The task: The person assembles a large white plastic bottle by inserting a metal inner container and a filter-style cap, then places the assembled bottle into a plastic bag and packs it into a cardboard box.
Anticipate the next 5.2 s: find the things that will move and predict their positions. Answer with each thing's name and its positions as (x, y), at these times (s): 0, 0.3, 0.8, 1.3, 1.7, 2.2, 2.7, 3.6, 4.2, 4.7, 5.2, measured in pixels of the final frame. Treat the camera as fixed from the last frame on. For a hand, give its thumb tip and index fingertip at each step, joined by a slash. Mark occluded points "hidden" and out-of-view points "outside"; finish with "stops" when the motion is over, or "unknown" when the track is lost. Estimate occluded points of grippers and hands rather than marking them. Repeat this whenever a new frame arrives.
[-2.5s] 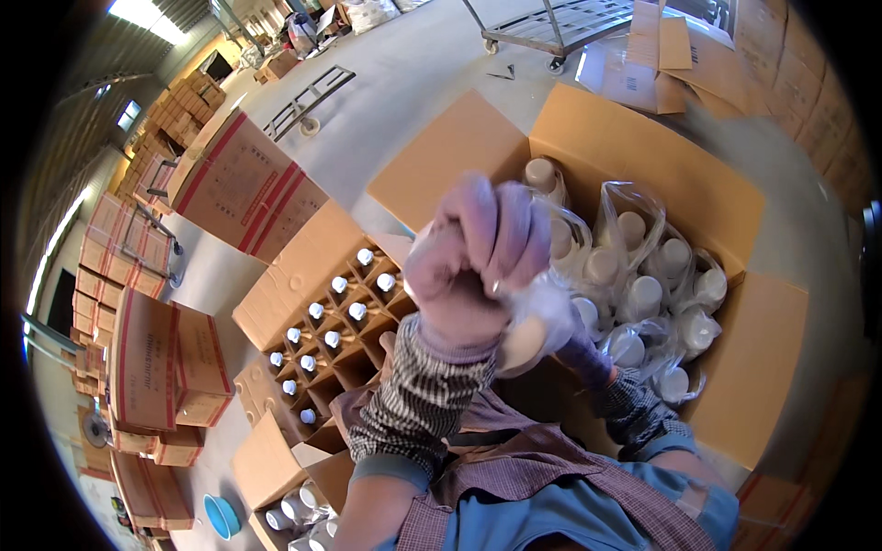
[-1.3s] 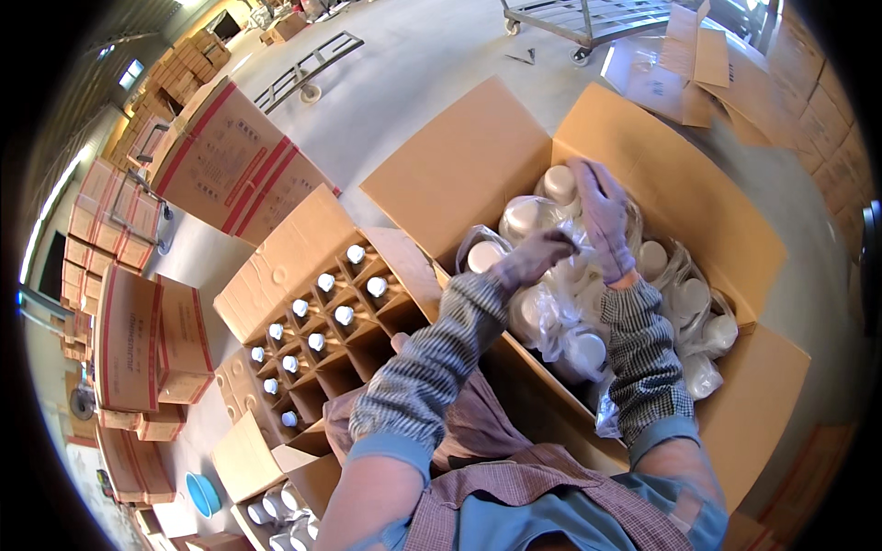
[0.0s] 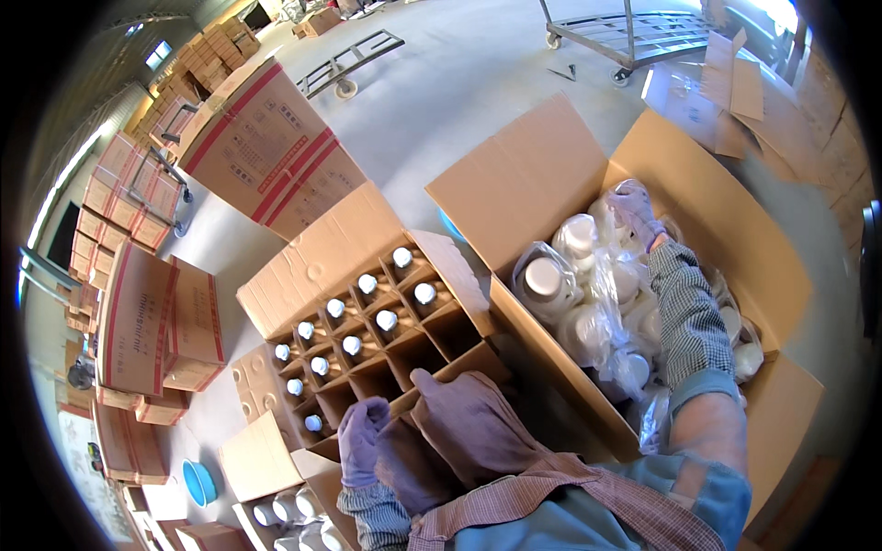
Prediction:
large white plastic bottle shell with handle: (616, 214) (627, 208) (593, 371) (388, 491) (367, 540) (395, 448) (383, 451) (384, 485) (368, 483) (335, 506) (335, 506)
clear plastic bag: (619, 204) (631, 194) (578, 372) (349, 455) (242, 435) (397, 323) (475, 316) (482, 298) stops
round beige screw cap with black center: hidden hidden hidden (345, 385) (344, 437) (380, 334) (357, 342) (345, 409) (327, 423) (290, 460) (290, 460)
left hand: (358, 406)/(376, 399) (418, 370)/(441, 362) (508, 311)/(564, 305) (311, 413)/(344, 379) (227, 439)/(226, 416) (272, 385)/(285, 361) (295, 386)/(300, 360) (302, 424)/(318, 407) (291, 417)/(319, 401) outside (255, 405)/(276, 370)
right hand: (608, 201)/(611, 205) (637, 155)/(643, 163) outside/(455, 550) (352, 486)/(341, 420) (230, 433)/(232, 407) (418, 300)/(424, 289) (486, 287)/(490, 277) (326, 431)/(330, 420) (301, 418)/(323, 414) (420, 317)/(394, 312) (325, 419)/(310, 389)

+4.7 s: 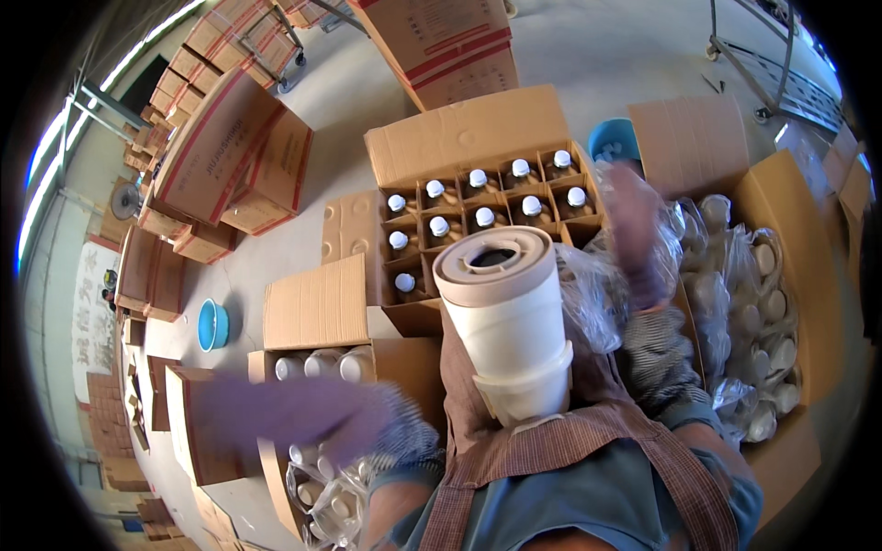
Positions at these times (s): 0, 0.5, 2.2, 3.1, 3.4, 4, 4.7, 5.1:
large white plastic bottle shell with handle: (513, 337) (513, 337) (503, 311) (513, 314) (511, 324) (496, 333) (518, 319) (517, 328)
round beige screw cap with black center: (493, 260) (493, 260) (476, 236) (498, 233) (486, 238) (452, 233) (489, 220) (489, 230)
left hand: (343, 458)/(232, 403) (405, 214)/(440, 191) (474, 223)/(493, 226) (496, 225)/(503, 234) (488, 295)/(492, 237) (459, 251)/(472, 213) (455, 216)/(494, 224) (473, 216)/(493, 244)
right hand: (613, 199)/(583, 187) (546, 232)/(535, 198) (505, 272)/(492, 244) (518, 274)/(506, 241) (506, 287)/(495, 243) (456, 277)/(466, 239) (526, 281)/(503, 227) (522, 274)/(503, 242)

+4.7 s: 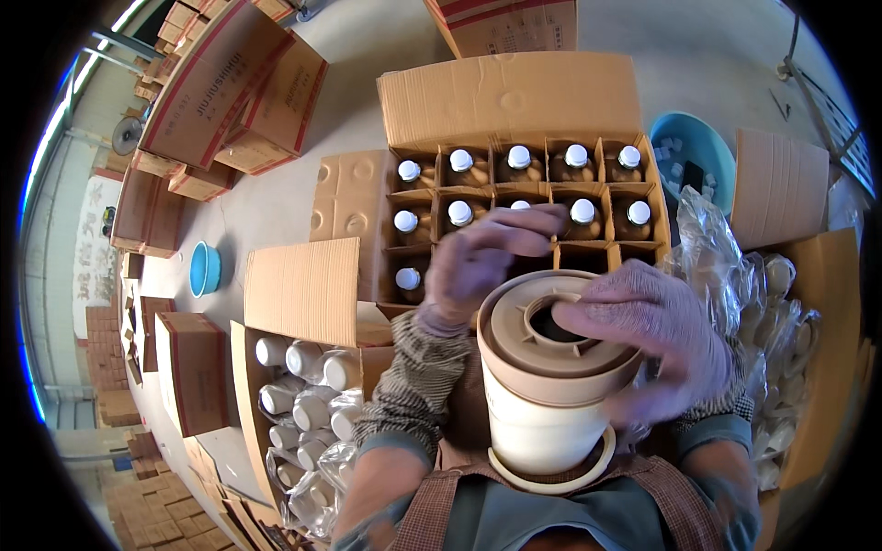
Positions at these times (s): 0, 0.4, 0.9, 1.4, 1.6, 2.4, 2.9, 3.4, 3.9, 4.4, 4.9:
large white plastic bottle shell with handle: (549, 420) (544, 422) (531, 421) (543, 421) (546, 421) (526, 395) (526, 395) (497, 420) (518, 431) (525, 450) (534, 468)
round beige screw cap with black center: (558, 326) (554, 336) (532, 329) (551, 325) (564, 313) (441, 219) (344, 322) (315, 228) (374, 275) (386, 282) (408, 286)
shiny silver inner container with white cap: (409, 280) (409, 280) (409, 280) (409, 280) (409, 280) (406, 278) (404, 277) (280, 264) (484, 313) (521, 368) (534, 374)
left hand: (494, 278)/(553, 294) (523, 274)/(543, 318) (482, 295)/(524, 283) (519, 274)/(542, 304) (525, 280)/(543, 312) (398, 247)/(392, 211) (361, 326)/(386, 307) (355, 209)/(402, 161) (406, 264)/(487, 230) (429, 284)/(513, 237) (451, 295)/(534, 258)
right hand: (584, 426)/(573, 328) (579, 400)/(564, 342) (540, 410)/(533, 336) (578, 389)/(560, 336) (621, 380)/(592, 334) (481, 145)/(451, 154) (412, 280)/(400, 252) (476, 325)/(369, 305) (478, 281)/(462, 125) (514, 390)/(509, 313) (534, 399)/(514, 329)

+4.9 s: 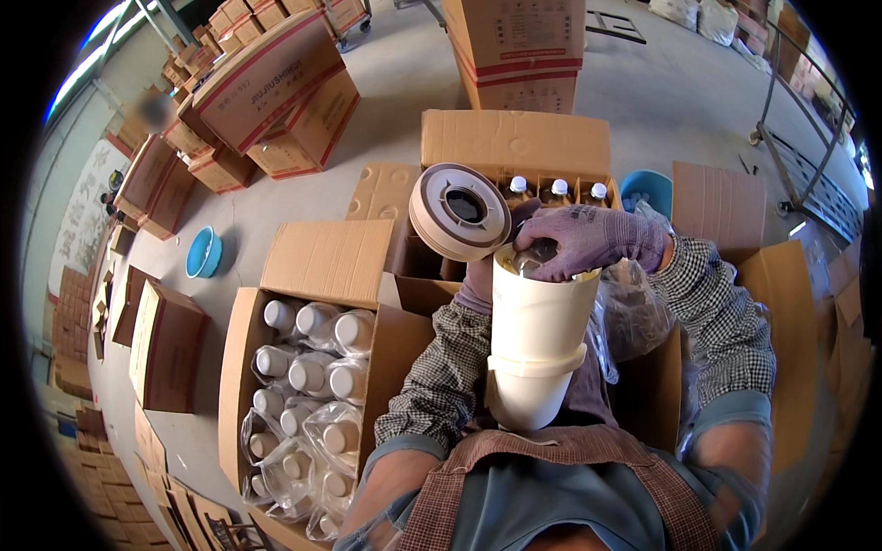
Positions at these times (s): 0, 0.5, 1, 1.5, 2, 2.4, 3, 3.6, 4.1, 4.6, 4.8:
round beige screw cap with black center: (460, 211) (460, 211) (463, 213) (505, 181) (508, 157) (519, 167) (542, 136) (539, 162) (542, 243) stops
left hand: (487, 216)/(535, 203) (484, 215)/(538, 208) (489, 218)/(541, 213) (489, 202)/(481, 174) (500, 174)/(480, 152) (506, 175)/(493, 156) (553, 187)/(521, 135) (548, 202)/(516, 154) (505, 262)/(521, 219) (497, 261)/(520, 228) (481, 224)/(521, 220)
right hand: (537, 282)/(521, 249) (544, 285)/(527, 250) (546, 299)/(515, 271) (519, 203)/(521, 154) (519, 188)/(528, 145) (526, 176)/(533, 135) (556, 133)/(527, 149) (553, 175)/(553, 179) (593, 245)/(555, 222) (578, 271)/(559, 235) (555, 272)/(549, 235)

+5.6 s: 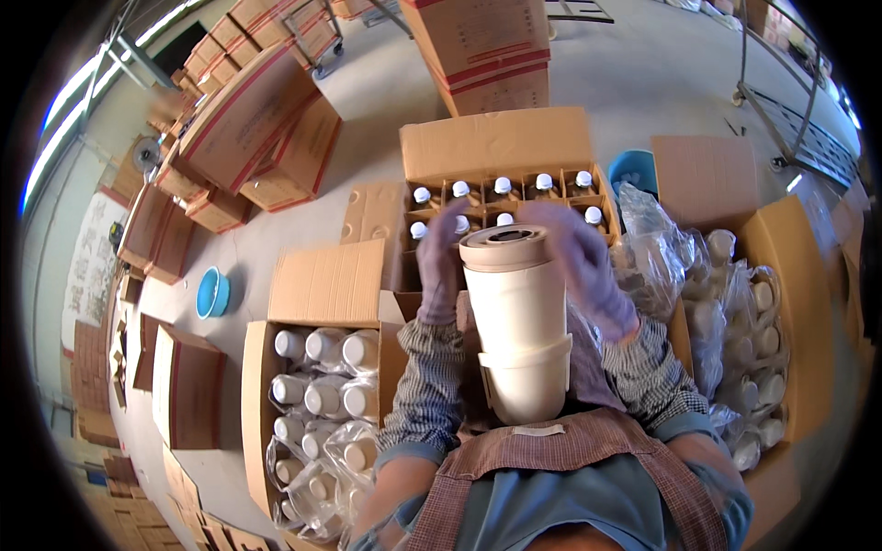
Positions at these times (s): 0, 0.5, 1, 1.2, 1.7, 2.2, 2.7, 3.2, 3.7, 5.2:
round beige screw cap with black center: (507, 245) (487, 247) (525, 239) (491, 247) (507, 243) (513, 244) (512, 242) (517, 241) (516, 247) (542, 265)
left hand: (443, 220)/(469, 203) (449, 224)/(478, 214) (481, 226)/(491, 205) (449, 222)/(483, 218) (464, 220)/(488, 211) (455, 213)/(485, 206) (456, 221)/(488, 220) (461, 220)/(487, 211) (476, 237)/(505, 224) (553, 237)/(559, 218)
right hand: (546, 228)/(528, 219) (540, 243)/(520, 219) (570, 193)/(528, 200) (548, 242)/(519, 216) (555, 227)/(524, 214) (558, 208)/(527, 201) (559, 216)/(527, 212) (559, 192)/(528, 209) (531, 235)/(516, 236) (548, 258)/(539, 254)

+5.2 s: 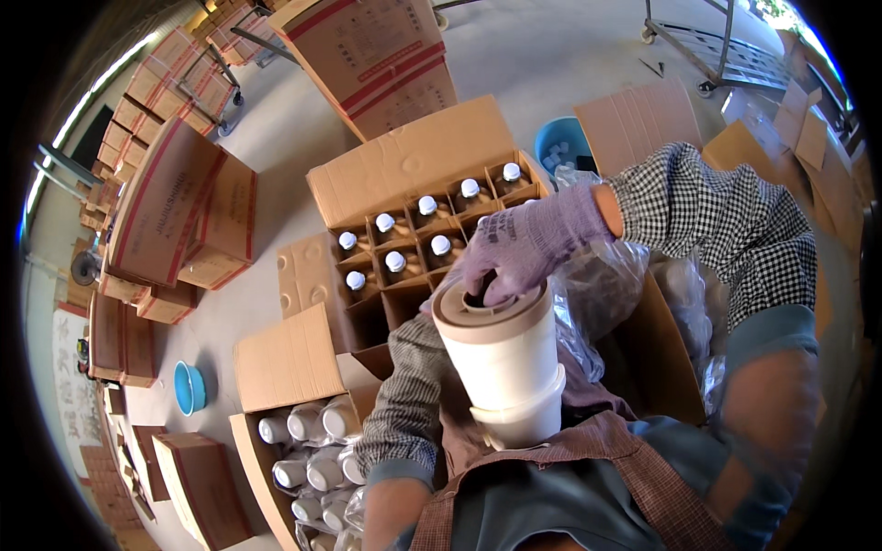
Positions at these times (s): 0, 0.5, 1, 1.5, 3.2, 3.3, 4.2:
large white plastic bottle shell with handle: (507, 375) (509, 369) (508, 371) (508, 371) (753, 210) (755, 212) (660, 214)
clear plastic bag: (599, 275) (458, 238) (462, 245) (490, 223) (762, 193) (765, 194) (661, 214)
left hand: (495, 255)/(496, 229) (416, 220)/(422, 215) (401, 231)/(403, 237) (431, 297)/(431, 307) (794, 261)/(796, 252) (789, 252)/(794, 242) (623, 159)/(634, 170)
right hand: (495, 299)/(484, 293) (494, 304)/(483, 295) (452, 277)/(473, 267) (522, 246)/(518, 238) (720, 256)/(715, 242) (724, 254)/(719, 241) (660, 200)/(669, 180)

